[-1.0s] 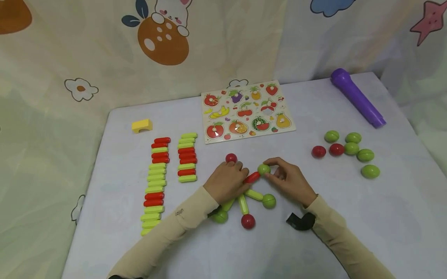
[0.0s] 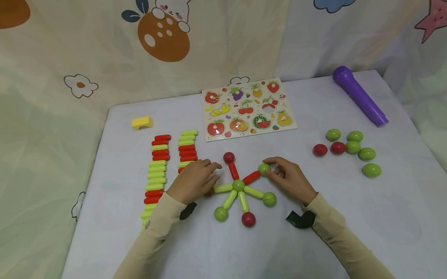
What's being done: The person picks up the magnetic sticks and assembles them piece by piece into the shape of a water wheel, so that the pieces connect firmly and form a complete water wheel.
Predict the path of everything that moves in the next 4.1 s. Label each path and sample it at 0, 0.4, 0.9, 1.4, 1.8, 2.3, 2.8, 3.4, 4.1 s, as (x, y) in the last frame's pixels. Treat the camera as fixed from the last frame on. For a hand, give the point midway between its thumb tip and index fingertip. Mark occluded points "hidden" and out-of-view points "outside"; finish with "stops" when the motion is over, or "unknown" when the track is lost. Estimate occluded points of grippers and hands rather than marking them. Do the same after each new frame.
green magnetic stick: (187, 176) (187, 176) (191, 176) (203, 174) (236, 183) (239, 182) (223, 169) stops
left hand: (222, 177) (220, 192) (191, 181) (207, 178) (238, 186) (241, 186) (227, 170) (223, 170) (211, 194)
right hand: (266, 169) (267, 170) (267, 169) (267, 169) (267, 169) (267, 169) (266, 170) (266, 170) (241, 162)

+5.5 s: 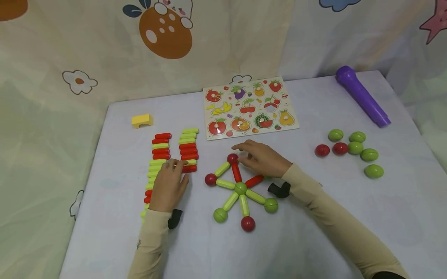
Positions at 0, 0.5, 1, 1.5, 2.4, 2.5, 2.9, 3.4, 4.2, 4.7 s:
magnetic stick-and-ball wheel assembly: (240, 188) (240, 188) (240, 188) (241, 189) (239, 194) (243, 197) (246, 199) stops
green magnetic ball: hidden (268, 174) hidden hidden (259, 169) (257, 169) (256, 168) (252, 168) stops
green magnetic stick: (222, 169) (222, 169) (222, 169) (224, 168) (216, 177) (216, 180) (218, 194) stops
red magnetic stick: (190, 168) (203, 169) (240, 164) (251, 160) (239, 165) (237, 167) (236, 170) stops
green magnetic stick: (191, 162) (191, 162) (191, 162) (191, 162) (191, 162) (191, 162) (191, 162) (191, 162) (190, 164) (223, 167)
left hand: (189, 172) (202, 173) (234, 167) (237, 166) (227, 173) (226, 176) (235, 175) (238, 175) (191, 167) (225, 172)
right hand: (237, 157) (258, 155) (245, 167) (254, 163) (262, 171) (260, 170) (258, 170) (256, 170) (270, 200) (265, 193)

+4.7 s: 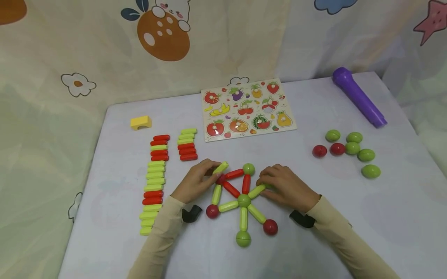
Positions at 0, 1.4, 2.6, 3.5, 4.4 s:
magnetic stick-and-ball wheel assembly: (244, 201) (241, 190) (245, 195) (245, 195) (240, 190)
green magnetic ball: (249, 169) (221, 167) (218, 178) (218, 178) (210, 185)
green magnetic stick: (217, 195) (220, 210) (230, 221) (230, 221) (237, 221)
red magnetic stick: (235, 174) (217, 177) (217, 195) (217, 194) (215, 201)
green magnetic stick: (220, 168) (218, 187) (231, 171) (231, 171) (219, 177)
red magnetic stick: (189, 157) (189, 157) (189, 157) (193, 156) (225, 162)
left hand: (223, 173) (221, 191) (223, 178) (200, 161) (229, 164)
right hand: (262, 193) (260, 191) (237, 170) (256, 190) (247, 193)

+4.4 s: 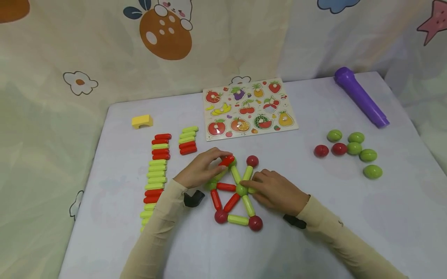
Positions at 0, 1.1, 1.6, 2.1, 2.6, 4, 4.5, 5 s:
green magnetic ball: (212, 184) (212, 203) (212, 203) (212, 203) (212, 203) (238, 227) stops
green magnetic stick: (238, 220) (251, 227) (251, 227) (251, 227) (251, 227) (271, 201) stops
red magnetic stick: (216, 200) (223, 217) (223, 217) (223, 217) (223, 217) (255, 221) stops
green magnetic stick: (220, 176) (217, 187) (217, 187) (217, 187) (217, 187) (225, 215) stops
red magnetic stick: (227, 161) (236, 161) (235, 164) (234, 167) (236, 167) (216, 186) stops
red magnetic stick: (188, 150) (188, 150) (188, 150) (188, 150) (188, 150) (188, 150) (199, 155) (231, 162)
left hand: (230, 163) (237, 163) (234, 165) (229, 172) (232, 173) (206, 172) (202, 156) (233, 165)
right hand: (248, 193) (248, 165) (239, 167) (239, 170) (251, 169) (263, 187) (262, 189) (259, 180)

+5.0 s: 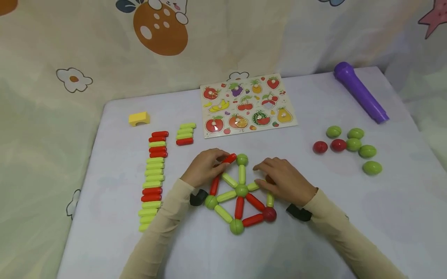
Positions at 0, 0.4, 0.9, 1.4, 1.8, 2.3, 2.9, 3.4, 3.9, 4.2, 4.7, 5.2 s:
green magnetic ball: (237, 226) (237, 226) (237, 226) (237, 226) (237, 226) (237, 226) (273, 208) (274, 203) stops
green magnetic stick: (270, 200) (270, 200) (270, 200) (270, 200) (270, 200) (264, 181) (257, 162) stops
red magnetic stick: (254, 220) (254, 220) (254, 220) (254, 220) (254, 220) (254, 220) (254, 220) (254, 220) (254, 220) (254, 220) (254, 220) (271, 186)
green magnetic stick: (223, 214) (223, 214) (223, 214) (223, 214) (223, 214) (223, 214) (258, 213) stops
red magnetic stick: (214, 186) (214, 186) (214, 186) (214, 186) (214, 186) (214, 186) (229, 209) (229, 211) stops
red magnetic stick: (229, 160) (229, 161) (227, 165) (227, 168) (226, 168) (226, 168) (217, 189) stops
red magnetic stick: (184, 142) (184, 142) (184, 142) (184, 142) (186, 141) (208, 149) (217, 180) (226, 156) (230, 159) (230, 159) (233, 160) (228, 162)
left hand: (231, 162) (232, 165) (230, 167) (231, 168) (197, 146) (208, 150) (217, 178) (226, 160) (230, 163) (231, 163) (232, 165) (225, 168)
right hand: (257, 178) (242, 161) (246, 163) (240, 162) (252, 160) (248, 194) (250, 187) (243, 166) (249, 160) (249, 160) (249, 160) (258, 165)

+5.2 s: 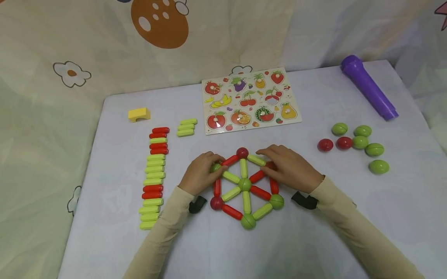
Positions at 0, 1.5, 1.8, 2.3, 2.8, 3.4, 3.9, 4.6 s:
green magnetic ball: (277, 201) (274, 184) stops
green magnetic stick: (257, 160) (243, 154) stops
red magnetic stick: (274, 186) (266, 170) stops
green magnetic stick: (263, 211) (265, 199) stops
red magnetic stick: (230, 161) (219, 164) stops
green magnetic stick: (185, 133) (221, 153) (240, 176) (240, 176) (241, 176) hidden hidden hidden
green magnetic stick: (186, 127) (186, 127) (186, 127) (186, 127) (186, 127) (186, 127) (186, 127) (223, 149)
red magnetic ball: (325, 145) (325, 145) (325, 145) (324, 146) (263, 161) (241, 173) stops
left hand: (227, 166) (221, 154) (242, 179) (245, 181) (246, 182) (245, 180) (208, 142) (230, 150)
right hand: (261, 164) (278, 161) (278, 161) (323, 145) (264, 166) (245, 178) (270, 170) (270, 164)

